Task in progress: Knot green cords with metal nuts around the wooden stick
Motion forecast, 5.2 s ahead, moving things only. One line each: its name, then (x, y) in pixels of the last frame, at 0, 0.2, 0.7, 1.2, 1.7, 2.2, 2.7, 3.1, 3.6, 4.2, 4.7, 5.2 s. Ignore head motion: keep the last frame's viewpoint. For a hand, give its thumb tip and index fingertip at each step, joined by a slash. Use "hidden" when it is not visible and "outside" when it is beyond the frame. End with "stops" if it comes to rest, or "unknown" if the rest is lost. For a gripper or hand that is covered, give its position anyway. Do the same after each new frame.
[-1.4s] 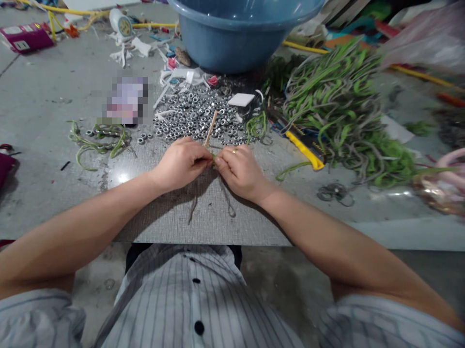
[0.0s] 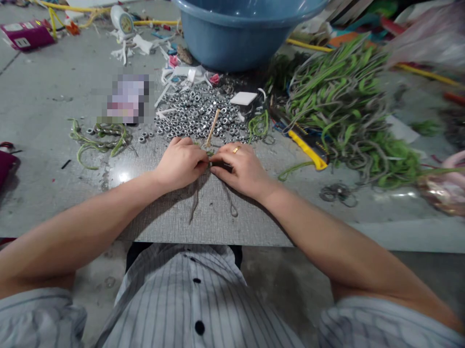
left hand: (204, 162)/(202, 166) (204, 163)/(202, 167) (204, 162)/(202, 167) (205, 169)/(205, 165) (205, 167)/(206, 165) (205, 167)/(205, 164) (201, 164)/(202, 167) (202, 164)/(203, 168) (203, 168)/(205, 164) (205, 168)/(206, 165) (202, 167)/(210, 159) (176, 164)/(169, 170)
right hand: (210, 167)/(208, 164) (212, 165)/(209, 164) (212, 166)/(212, 171) (213, 166)/(213, 171) (215, 165)/(214, 171) (213, 167)/(211, 167) (213, 167)/(210, 169) (210, 168)/(209, 172) (213, 167)/(210, 171) (218, 166)/(217, 172) (215, 166)/(212, 171) (217, 165)/(216, 170)

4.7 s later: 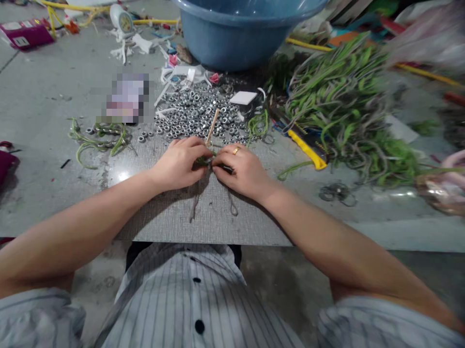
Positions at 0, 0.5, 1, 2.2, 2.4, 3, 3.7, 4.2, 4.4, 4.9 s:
left hand: (202, 167)/(209, 159) (176, 164)/(168, 170) (188, 163)/(203, 162) (195, 162)/(194, 163) (186, 164)/(187, 168) (174, 162)/(175, 166) (208, 168)/(203, 163) (204, 168)/(206, 168) (203, 171)/(206, 168) (200, 170)/(203, 169)
right hand: (214, 166)/(211, 170) (217, 165)/(216, 169) (217, 165)/(216, 170) (217, 165)/(218, 170) (225, 161)/(226, 167) (234, 160)/(234, 165) (220, 165)/(219, 170) (226, 163)/(219, 164) (225, 186)/(215, 187) (210, 195)/(215, 198)

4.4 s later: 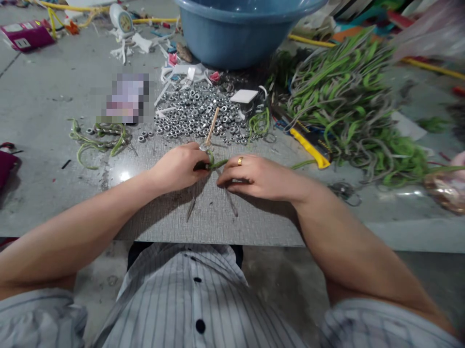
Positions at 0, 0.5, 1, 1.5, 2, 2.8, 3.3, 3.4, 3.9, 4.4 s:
right hand: (225, 186)/(216, 187) (211, 195)/(215, 198) (211, 160)/(210, 164) (211, 174)/(210, 169) (212, 165)/(209, 168) (224, 163)/(218, 151) (218, 171)/(211, 172) (220, 175)/(214, 179) (219, 181)/(240, 189) (228, 183)/(232, 187)

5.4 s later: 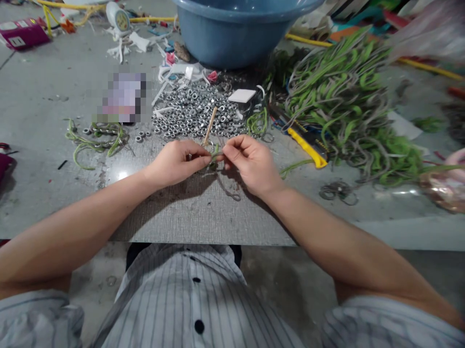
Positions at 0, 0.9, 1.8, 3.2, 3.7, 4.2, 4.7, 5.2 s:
left hand: (209, 157)/(208, 165) (203, 159)/(203, 163) (201, 166)/(204, 167) (200, 167)/(201, 167) (202, 168)/(201, 162) (204, 172)/(205, 158) (210, 178)/(198, 146) (203, 183)/(187, 151)
right hand: (221, 145)/(224, 152) (214, 158)/(217, 166) (212, 167)/(211, 166) (207, 193)/(208, 196) (210, 200)/(212, 201) (211, 170)/(206, 152) (210, 170)/(217, 147) (221, 171)/(238, 143)

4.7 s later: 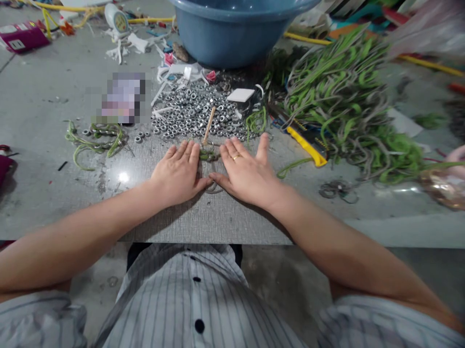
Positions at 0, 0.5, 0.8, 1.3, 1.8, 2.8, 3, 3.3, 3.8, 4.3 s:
left hand: (209, 178)/(197, 146) (202, 183)/(186, 151) (195, 157)/(189, 152) (191, 150)/(193, 157) (201, 161)/(191, 157) (191, 175)/(189, 177) (199, 161)/(191, 161) (187, 159)/(197, 154) (197, 164)/(189, 160) (186, 172)/(184, 175)
right hand: (208, 170)/(215, 147) (220, 171)/(237, 143) (220, 154)/(222, 145) (215, 155)/(213, 160) (208, 167)/(215, 162) (218, 180)/(220, 183) (212, 167)/(218, 169) (219, 163)/(208, 157) (210, 170)/(215, 165) (219, 176)/(222, 181)

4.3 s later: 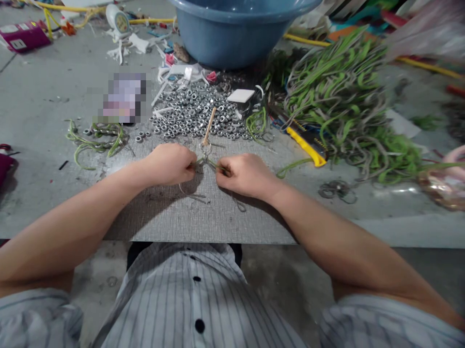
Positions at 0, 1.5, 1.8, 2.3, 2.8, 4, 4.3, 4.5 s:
silver metal nut: hidden hidden hidden (227, 144) (228, 144) (205, 164) stops
left hand: (186, 171)/(184, 175) (171, 149)/(175, 152) (180, 144)/(185, 146) (198, 190)/(190, 175) (198, 181)/(190, 177) (189, 171)/(196, 171) stops
right hand: (220, 176)/(222, 181) (215, 151)/(213, 141) (217, 150)/(215, 146) (230, 147)/(225, 147) (228, 145)/(223, 144) (206, 166)/(200, 157) stops

